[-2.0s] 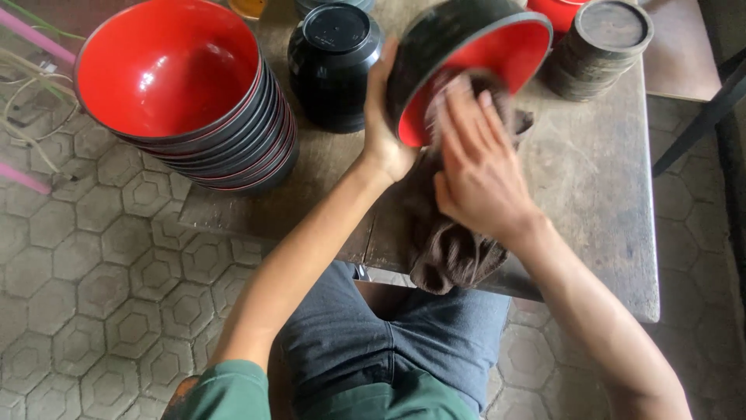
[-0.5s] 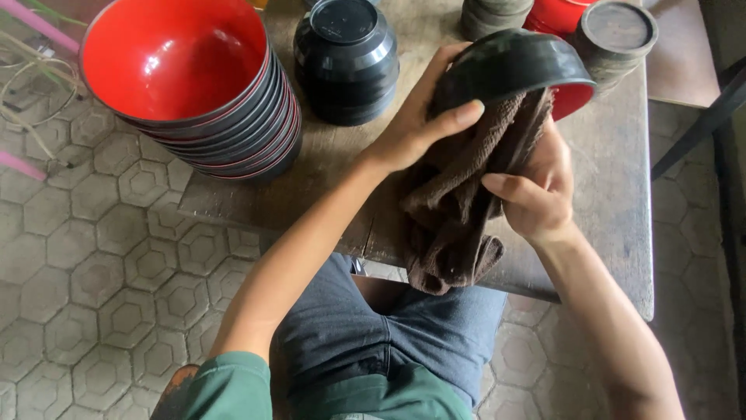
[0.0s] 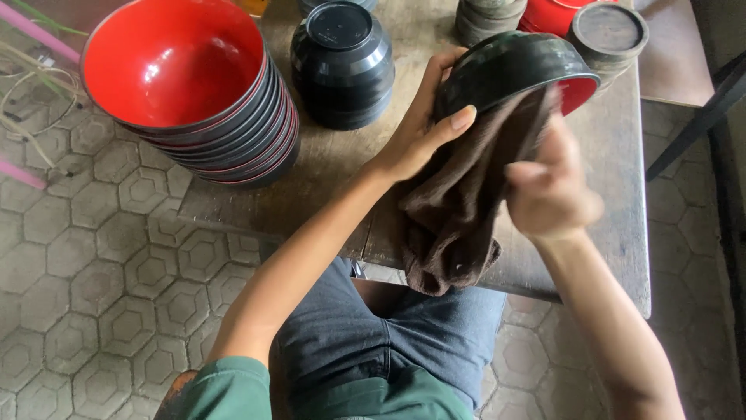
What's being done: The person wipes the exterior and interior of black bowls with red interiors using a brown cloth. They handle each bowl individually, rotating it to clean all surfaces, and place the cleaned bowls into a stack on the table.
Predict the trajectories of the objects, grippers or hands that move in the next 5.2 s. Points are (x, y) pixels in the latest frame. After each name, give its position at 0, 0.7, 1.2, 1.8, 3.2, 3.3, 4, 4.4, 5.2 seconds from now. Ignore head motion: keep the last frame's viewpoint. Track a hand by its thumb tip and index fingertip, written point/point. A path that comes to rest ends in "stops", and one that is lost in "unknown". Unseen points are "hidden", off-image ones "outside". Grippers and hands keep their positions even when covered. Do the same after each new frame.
black bowl with red interior: (515, 72) (507, 91) (552, 66) (491, 81) (487, 72) (491, 73) (495, 83) (493, 94) (482, 105)
brown cloth: (464, 196) (447, 226) (457, 224) (449, 233) (451, 221) (448, 206) (442, 232) (453, 220) (452, 223)
left hand: (469, 113)/(473, 58) (452, 98)/(461, 73) (449, 83)/(487, 67) (459, 112)/(467, 49) (430, 82)/(459, 61) (438, 83)/(468, 66) (443, 94)/(464, 62) (461, 81)/(469, 102) (444, 69)/(464, 53)
right hand: (507, 170)/(502, 100) (438, 178)/(426, 138) (480, 139)/(488, 153) (437, 177)/(461, 185) (415, 183)/(433, 110) (414, 199)/(420, 132) (421, 189)/(427, 134) (466, 138)/(486, 97) (457, 144)/(475, 107)

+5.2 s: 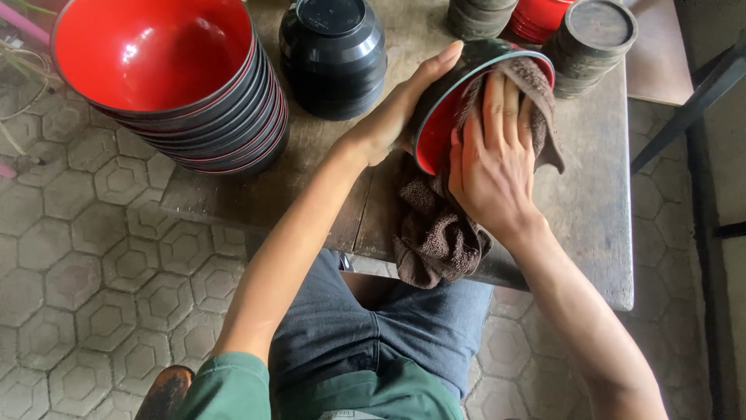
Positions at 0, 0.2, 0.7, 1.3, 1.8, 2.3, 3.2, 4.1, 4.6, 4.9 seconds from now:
black bowl with red interior: (478, 96) (479, 100) (479, 96) (489, 71) (421, 30) (370, 12) (140, 16) stops
brown cloth: (445, 216) (444, 215) (444, 212) (443, 205) (470, 182) (454, 177) stops
black ribbed bowl: (332, 36) (332, 36) (332, 36) (332, 36) (332, 36) (332, 36) (332, 36) (334, 13) (336, 11) (355, 11)
left hand: (443, 57)/(461, 42) (446, 53)/(473, 45) (445, 45)/(474, 66) (447, 54)/(470, 71) (385, 81)/(359, 12) (416, 140)/(426, 116) (345, 32)/outside (340, 95)/(290, 59) (366, 118)/(300, 79) (384, 131)/(324, 74)
right hand: (453, 135)/(471, 98) (450, 152)/(453, 98) (450, 146)/(461, 101) (461, 148)/(455, 93) (555, 86)/(544, 100) (436, 0)/outside outside (332, 53)/outside (335, 56)/outside (360, 94)/outside

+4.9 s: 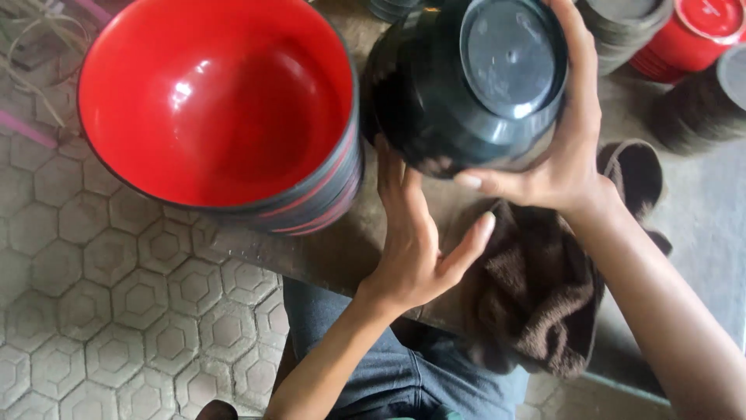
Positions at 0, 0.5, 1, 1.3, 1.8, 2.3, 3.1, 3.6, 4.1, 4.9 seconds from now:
brown cloth: (548, 280) (548, 280) (578, 271) (584, 280) (579, 281) (563, 266) (577, 287) (584, 290) (584, 285) (600, 285)
black ribbed bowl: (478, 82) (591, 97) (608, 134) (632, 150) (628, 147) (624, 143) (613, 172) (614, 166) (610, 160) (580, 202)
left hand: (488, 224)/(421, 149) (565, 77)/(560, 56) (611, 141)/(567, 154) (622, 155)/(598, 171) (609, 144)/(576, 169) (584, 117)/(519, 164) (601, 130)/(529, 174) (610, 126)/(525, 166) (590, 118)/(545, 166) (638, 162)/(569, 200)
right hand: (466, 181)/(567, 1) (738, 139)/(669, 157) (683, 126)/(693, 185) (662, 205)/(638, 224) (591, 236)/(599, 222) (582, 215)/(594, 154) (653, 213)/(650, 144) (659, 210)/(706, 135) (674, 204)/(700, 130) (689, 205)/(697, 127)

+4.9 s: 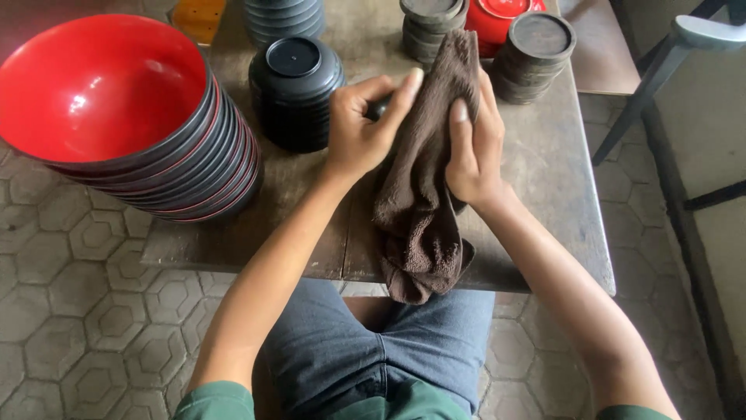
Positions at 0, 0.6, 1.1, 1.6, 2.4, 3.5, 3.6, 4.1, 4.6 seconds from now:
brown cloth: (425, 175) (429, 181) (425, 173) (436, 195) (412, 179) (429, 178) (431, 177) (432, 201) (429, 188)
black ribbed bowl: (399, 123) (407, 89) (398, 92) (419, 132) (386, 119) (401, 99) (397, 91) (414, 120) (411, 133)
left hand: (418, 82)/(398, 126) (382, 56)/(378, 107) (367, 43)/(340, 98) (416, 92)/(394, 120) (368, 63)/(367, 116) (334, 51)/(327, 98) (315, 50)/(353, 63) (353, 51)/(369, 107) (410, 83)/(377, 130)
right hand: (461, 105)/(454, 56) (467, 96)/(463, 51) (464, 104)/(453, 57) (491, 90)/(480, 115) (425, 144)/(414, 92) (469, 107)/(456, 62) (479, 96)/(460, 60) (496, 90)/(473, 90) (475, 85)/(459, 63)

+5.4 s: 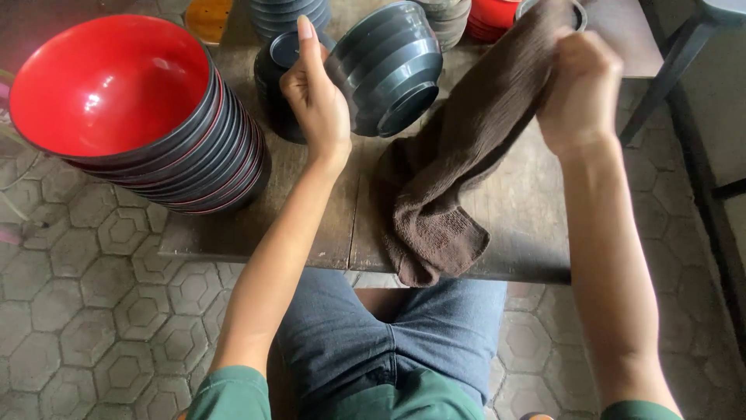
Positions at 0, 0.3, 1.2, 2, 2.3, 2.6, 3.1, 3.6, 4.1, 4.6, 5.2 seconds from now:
brown cloth: (460, 152) (444, 188) (449, 163) (440, 154) (442, 150) (456, 145) (460, 143) (454, 152) (436, 154) (438, 155) (454, 150)
black ribbed bowl: (385, 70) (389, 75) (390, 76) (409, 77) (381, 66) (388, 78) (383, 76) (375, 75) (363, 68) (383, 67) (397, 65)
left hand: (303, 30)/(305, 89) (313, 32)/(314, 93) (327, 49)/(323, 103) (368, 58)/(349, 114) (306, 37)/(315, 91) (310, 30)/(312, 81) (299, 23)/(343, 38) (303, 21)/(341, 21) (290, 39)/(327, 31) (313, 41)/(348, 38) (325, 37)/(365, 23)
right hand: (564, 38)/(549, 50) (446, 105)/(467, 120) (491, 122)/(504, 101) (434, 152)/(436, 97) (430, 155)/(437, 90) (478, 114)/(492, 86) (467, 126)/(463, 80) (458, 132)/(466, 75) (440, 145)/(445, 134) (455, 133)/(442, 125) (463, 114)/(469, 70)

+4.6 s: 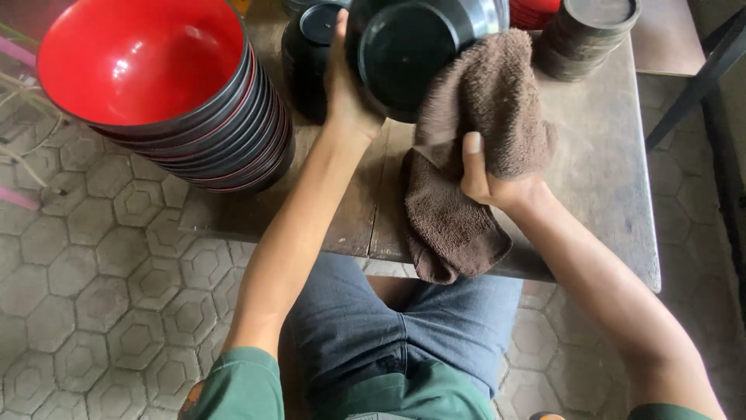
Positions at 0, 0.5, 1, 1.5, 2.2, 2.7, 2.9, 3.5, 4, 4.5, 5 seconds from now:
brown cloth: (472, 146) (490, 142) (481, 140) (492, 162) (477, 141) (473, 138) (484, 137) (478, 132) (479, 133) (478, 131) (490, 133)
black ribbed bowl: (420, 49) (438, 47) (419, 44) (449, 61) (427, 38) (432, 33) (443, 34) (447, 22) (456, 26) (470, 27) (454, 66)
left hand: (349, 16)/(385, 16) (365, 12)/outside (339, 15)/outside (381, 13)/(398, 19) (345, 19)/(367, 6) (390, 22)/(403, 6) (390, 15)/outside (422, 32)/outside (424, 32)/(439, 52) (436, 46)/(445, 58) (442, 50)/(425, 88)
right hand: (491, 124)/(480, 115) (503, 104)/(515, 57) (486, 125)/(509, 90) (542, 92)/(544, 56) (463, 141)/(473, 119) (456, 116)/(494, 58) (496, 101)/(511, 61) (472, 118)/(487, 63) (471, 125)/(478, 65) (491, 114)/(523, 55) (528, 94)/(541, 69)

